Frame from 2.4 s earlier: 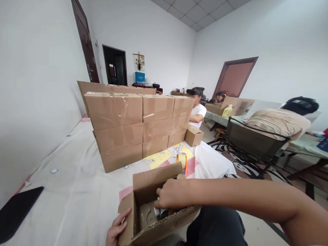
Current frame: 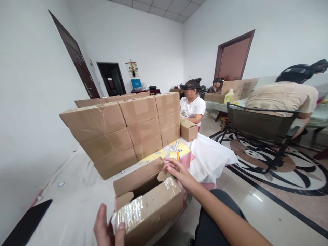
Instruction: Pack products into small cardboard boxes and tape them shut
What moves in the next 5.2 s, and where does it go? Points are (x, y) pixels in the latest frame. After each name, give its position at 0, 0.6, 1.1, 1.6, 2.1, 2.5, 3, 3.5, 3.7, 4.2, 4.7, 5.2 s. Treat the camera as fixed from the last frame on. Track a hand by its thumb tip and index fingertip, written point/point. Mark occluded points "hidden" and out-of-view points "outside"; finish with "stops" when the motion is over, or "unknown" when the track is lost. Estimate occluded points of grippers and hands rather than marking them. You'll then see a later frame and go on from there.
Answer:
long cardboard box with flaps: (150, 205) (157, 211) (149, 190) (146, 187) (147, 186) (146, 199) stops
orange and blue tape dispenser: (175, 156) (175, 156) (175, 156) (174, 167) (175, 164) (179, 193) (181, 199) (182, 185) (183, 181) (184, 182) stops
right hand: (168, 167)/(164, 158) (172, 179)/(165, 171) (182, 161)/(185, 158) (174, 157)/(176, 159) (175, 159)/(175, 162) (181, 184)/(175, 184) (186, 186)/(175, 190) (190, 185)/(185, 191) (191, 180)/(189, 188) (195, 170)/(193, 182) (196, 170)/(190, 178) (193, 169)/(191, 180)

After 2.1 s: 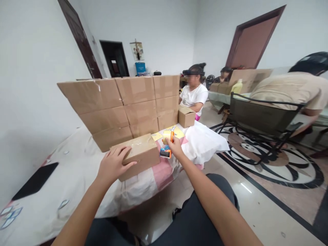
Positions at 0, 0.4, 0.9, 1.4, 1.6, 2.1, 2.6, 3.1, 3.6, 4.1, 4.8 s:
long cardboard box with flaps: (137, 156) (132, 161) stops
orange and blue tape dispenser: (167, 144) (164, 164) (165, 168) (167, 157) (168, 154) (170, 155) (170, 158) (171, 156) (171, 158) (172, 155) (170, 160)
left hand: (135, 160)/(131, 149) (162, 157)/(157, 138) (167, 159)/(160, 139) (167, 168)/(166, 172) (170, 172)/(166, 167) (173, 175)/(167, 174) (169, 176)/(162, 171) (167, 180)/(162, 172) (166, 179)/(161, 168) (167, 182)/(163, 170) (165, 180)/(161, 169)
right hand: (166, 138)/(167, 141) (164, 153)/(160, 154) (167, 154)/(159, 158) (172, 154)/(168, 161) (175, 151)/(173, 160) (179, 144)/(177, 155) (181, 144)/(175, 152) (179, 143)/(176, 153) (179, 143)/(173, 149) (180, 143)/(177, 153) (179, 143)/(173, 149)

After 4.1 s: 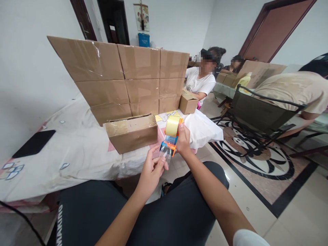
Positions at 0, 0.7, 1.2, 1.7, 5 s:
orange and blue tape dispenser: (171, 135) (169, 139) (169, 140) (169, 141) (158, 152)
left hand: (165, 156)/(161, 146) (163, 155)/(159, 145) (161, 155)/(159, 145) (162, 155)/(160, 145) (160, 163)/(162, 171)

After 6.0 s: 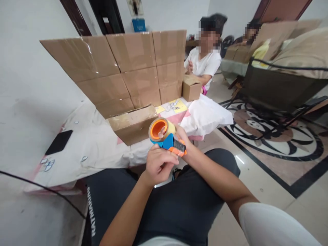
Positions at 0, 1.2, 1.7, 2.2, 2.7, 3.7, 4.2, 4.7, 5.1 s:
orange and blue tape dispenser: (167, 137) (182, 123) (176, 126) (174, 128) (174, 131) (171, 133) (172, 133) stops
left hand: (173, 160)/(177, 166) (167, 150)/(159, 151) (167, 146)/(160, 146) (167, 144)/(164, 146) (168, 147)/(169, 153) (164, 148)/(165, 153) (169, 150)/(168, 152) (171, 149)/(168, 150) (174, 148)/(169, 151)
right hand: (169, 121)/(170, 127) (190, 115)/(184, 119) (189, 112)/(182, 118) (185, 111)/(181, 118) (184, 112)/(180, 120) (180, 115)/(177, 123) (181, 115)/(177, 122) (183, 114)/(179, 122) (184, 114)/(179, 120)

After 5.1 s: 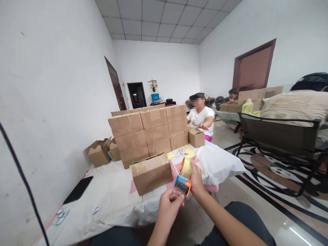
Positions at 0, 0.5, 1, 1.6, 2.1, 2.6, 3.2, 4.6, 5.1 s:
orange and blue tape dispenser: (184, 176) (185, 176) (183, 178) (184, 177) (181, 181) (186, 171) (180, 163) (176, 163) (176, 163)
strip of clear tape: hidden hidden hidden hidden hidden (178, 200) (164, 193) (154, 184) (154, 186)
left hand: (186, 194)/(181, 198) (183, 190)/(182, 198) (178, 190)/(182, 198) (179, 189)/(181, 197) (178, 188)/(180, 196) (175, 195)/(179, 206) (167, 189)/(168, 187) (151, 185)/(149, 179) (153, 187)/(154, 189)
right hand: (190, 160)/(187, 165) (190, 159)/(187, 164) (189, 161)/(185, 166) (189, 162)/(186, 166) (183, 166)/(181, 171) (189, 162)/(187, 163) (178, 151)/(180, 156) (157, 180)/(156, 186) (157, 183)/(156, 185)

